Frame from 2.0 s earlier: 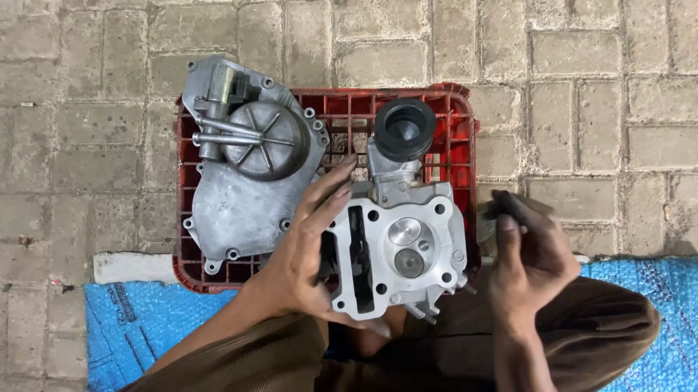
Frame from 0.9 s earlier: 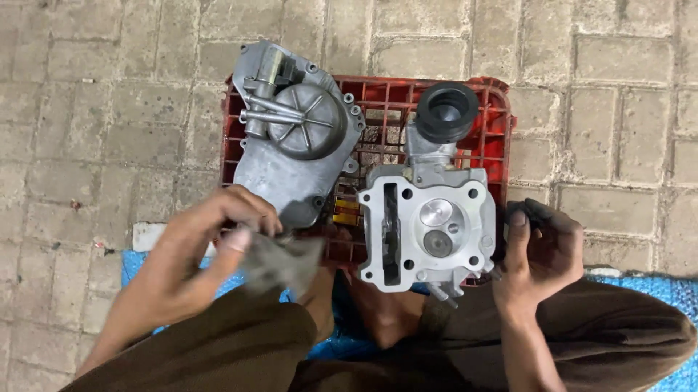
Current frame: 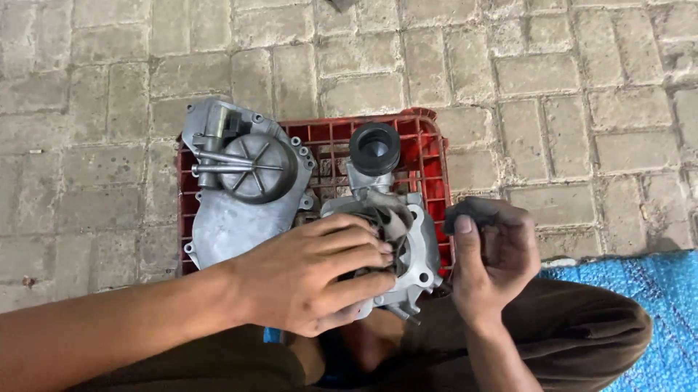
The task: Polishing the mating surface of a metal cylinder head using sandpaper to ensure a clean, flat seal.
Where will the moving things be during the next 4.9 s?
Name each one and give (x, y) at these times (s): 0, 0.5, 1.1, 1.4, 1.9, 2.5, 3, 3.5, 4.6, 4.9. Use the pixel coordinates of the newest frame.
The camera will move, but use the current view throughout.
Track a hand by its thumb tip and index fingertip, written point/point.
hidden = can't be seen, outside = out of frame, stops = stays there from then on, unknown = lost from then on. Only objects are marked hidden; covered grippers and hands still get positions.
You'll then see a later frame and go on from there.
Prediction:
dark folded sandpaper: (467, 213) (472, 202) (462, 207) (464, 207) (459, 209) (459, 202) (412, 170) (412, 161) (410, 160) (414, 156)
grey cloth rag: (384, 226) (363, 203) (371, 228) (391, 251) (396, 255) (382, 180) (377, 119) (369, 126) (363, 124) (369, 120)
left hand: (369, 303)/(389, 279) (386, 317)/(421, 258) (393, 285)/(424, 280) (377, 260)/(373, 267) (396, 281)/(391, 279) (395, 161)/(379, 146) (356, 150)/(359, 126) (364, 174)/(348, 158) (360, 172)/(344, 149) (363, 170)/(351, 145)
right hand: (460, 220)/(476, 211) (467, 210)/(478, 197) (459, 213)/(472, 199) (459, 213)/(470, 200) (454, 211)/(466, 199) (451, 211)/(461, 201) (396, 197)/(409, 168) (384, 205)/(389, 175) (391, 193)/(379, 167) (400, 195)/(383, 162)

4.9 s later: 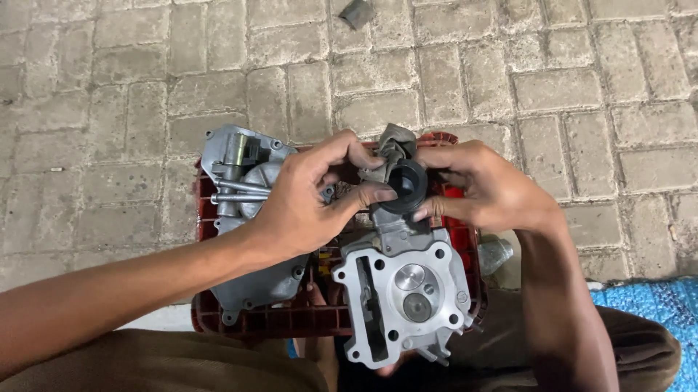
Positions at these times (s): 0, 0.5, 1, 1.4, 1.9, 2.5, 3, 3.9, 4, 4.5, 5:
silver cylinder head with black intake: (401, 272) (404, 274) (407, 281) (405, 280) (403, 277) (403, 274) (395, 261) stops
dark folded sandpaper: (434, 183) (435, 188) (434, 189) (479, 172) (451, 221) (464, 232) (471, 256) (430, 263) (428, 261) (428, 265) (428, 267)
grey cloth rag: (389, 149) (387, 151) (388, 156) (333, 183) (423, 181) (413, 190) (381, 219) (274, 211) (306, 270) (330, 269) (331, 234)
left hand: (383, 199)/(371, 174) (384, 198)/(370, 175) (384, 204)/(369, 179) (337, 148)/(328, 145) (382, 227)/(415, 211) (399, 218)/(400, 226) (337, 285)/(351, 278) (261, 244)/(258, 241) (323, 293)/(333, 274) (342, 247)/(328, 239) (357, 253)/(342, 224)
right hand: (419, 222)/(402, 189) (396, 235)/(392, 186) (409, 235)/(400, 201) (489, 168)/(489, 163) (448, 234)/(450, 221) (460, 240)/(468, 227) (486, 262)/(495, 258) (431, 279)/(442, 272) (431, 279)/(441, 269) (428, 289)/(437, 276) (428, 287)/(438, 276)

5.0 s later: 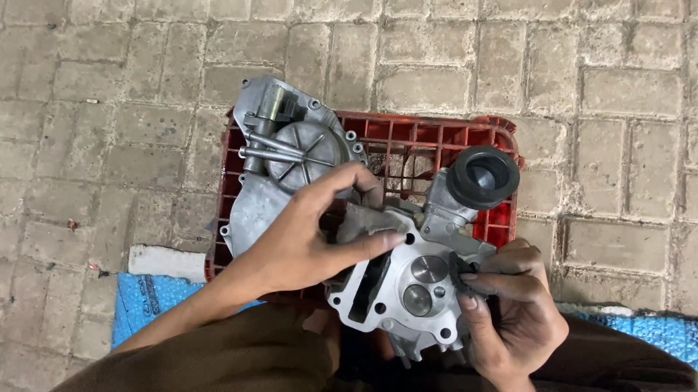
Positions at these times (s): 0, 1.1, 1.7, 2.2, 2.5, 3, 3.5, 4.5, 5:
dark folded sandpaper: (462, 272) (487, 258) (438, 228) (442, 231) (439, 229) (490, 237) (443, 242) (541, 243) (501, 270)
grey cloth rag: (365, 223) (377, 232) (369, 232) (372, 235) (372, 237) (369, 238) (370, 237) (362, 239) (388, 206)
left hand: (392, 250)/(379, 214) (397, 271)/(391, 183) (391, 265)/(410, 196) (391, 267)/(411, 202) (391, 268)/(409, 207) (389, 268)/(408, 209) (389, 268)/(410, 203) (379, 268)/(397, 179) (379, 210)/(376, 187)
right hand: (458, 294)/(473, 285) (494, 268)/(510, 264) (468, 265)/(440, 243) (468, 272)/(439, 250) (468, 270)/(444, 256) (511, 257)/(521, 245) (464, 278)/(447, 258) (555, 251)/(563, 239) (516, 282)/(526, 276)

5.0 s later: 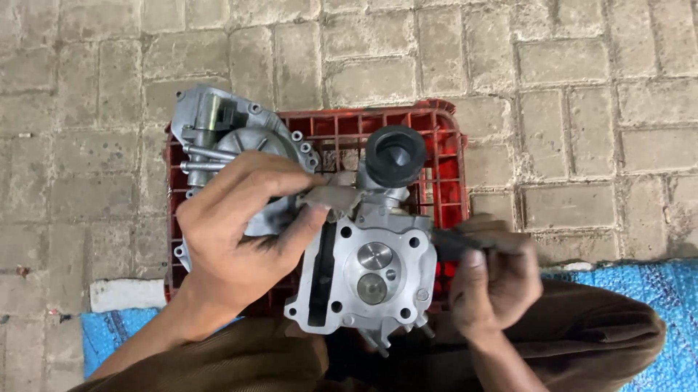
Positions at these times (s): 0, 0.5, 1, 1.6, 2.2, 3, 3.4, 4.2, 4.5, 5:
dark folded sandpaper: (454, 244) (440, 244) (442, 240) (445, 230) (450, 233) (422, 226) (420, 226) (429, 223) (411, 218) (417, 225)
grey cloth rag: (330, 199) (372, 192) (383, 206) (355, 208) (361, 230) (362, 223) (358, 222) (360, 220) (357, 220) (359, 226)
left hand: (323, 205)/(315, 183) (378, 263)/(405, 247) (402, 247)/(419, 222) (354, 269)/(353, 242) (364, 294)/(352, 272) (364, 271)/(357, 243) (368, 267)/(356, 240) (370, 264)/(355, 241) (364, 265)/(352, 243) (366, 269)/(353, 249)
right hand: (468, 253)/(476, 246) (437, 263)/(450, 247) (446, 250)/(449, 240) (452, 239)/(458, 224) (458, 240)/(465, 228) (421, 240)/(429, 214) (421, 242)/(411, 228) (429, 238)/(423, 221) (404, 226)/(410, 226) (415, 235)/(419, 235)

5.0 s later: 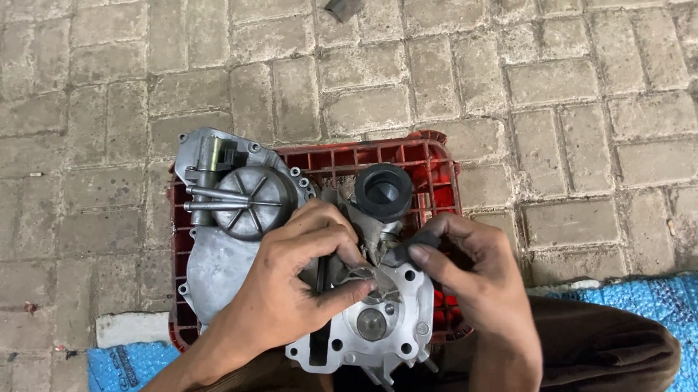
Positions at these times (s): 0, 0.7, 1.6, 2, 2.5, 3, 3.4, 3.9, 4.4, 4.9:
dark folded sandpaper: (416, 246) (436, 221) (430, 249) (414, 238) (418, 237) (454, 267) (418, 297) (419, 276) (423, 315) (420, 276)
grey cloth rag: (358, 250) (355, 242) (356, 248) (354, 245) (357, 246) (360, 255) (352, 256) (359, 266) stops
left hand: (366, 293)/(352, 275) (358, 282)/(342, 265) (362, 287)/(338, 271) (367, 282)/(342, 266) (370, 282)/(348, 264) (365, 285)/(342, 269) (360, 280)/(342, 263) (357, 297)/(341, 283) stops
right hand: (414, 257)/(418, 256) (437, 237)/(444, 214) (423, 266)/(431, 253) (416, 256)/(412, 237) (420, 253)/(420, 233) (449, 287)/(468, 278) (417, 330)/(420, 309) (428, 298)/(420, 283) (441, 354)/(426, 331) (431, 294)/(419, 282)

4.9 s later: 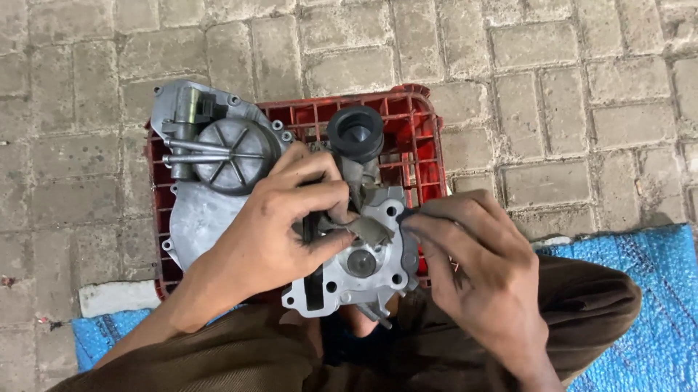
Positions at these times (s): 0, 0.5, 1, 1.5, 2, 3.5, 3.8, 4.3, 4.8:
dark folded sandpaper: (409, 220) (413, 246) (450, 209) (423, 212) (440, 217) (421, 198) (418, 199) (426, 194) (441, 192)
grey cloth rag: (352, 212) (351, 212) (349, 198) (355, 180) (332, 178) (338, 189) (337, 191) (343, 186) (298, 151)
left hand: (347, 244)/(335, 229) (346, 246)/(336, 227) (361, 242)/(354, 222) (392, 284)/(416, 272) (371, 245)/(366, 236) (385, 289)/(413, 268) (385, 291)/(402, 288) (373, 293)/(391, 277) (317, 124)/(324, 123)
right hand: (420, 237)/(408, 224) (421, 265)/(413, 248) (451, 225)/(461, 198) (427, 231)/(433, 211) (432, 234)/(446, 219) (420, 220)/(419, 194) (417, 218)/(415, 198) (419, 217)/(416, 187) (443, 203)/(456, 191)

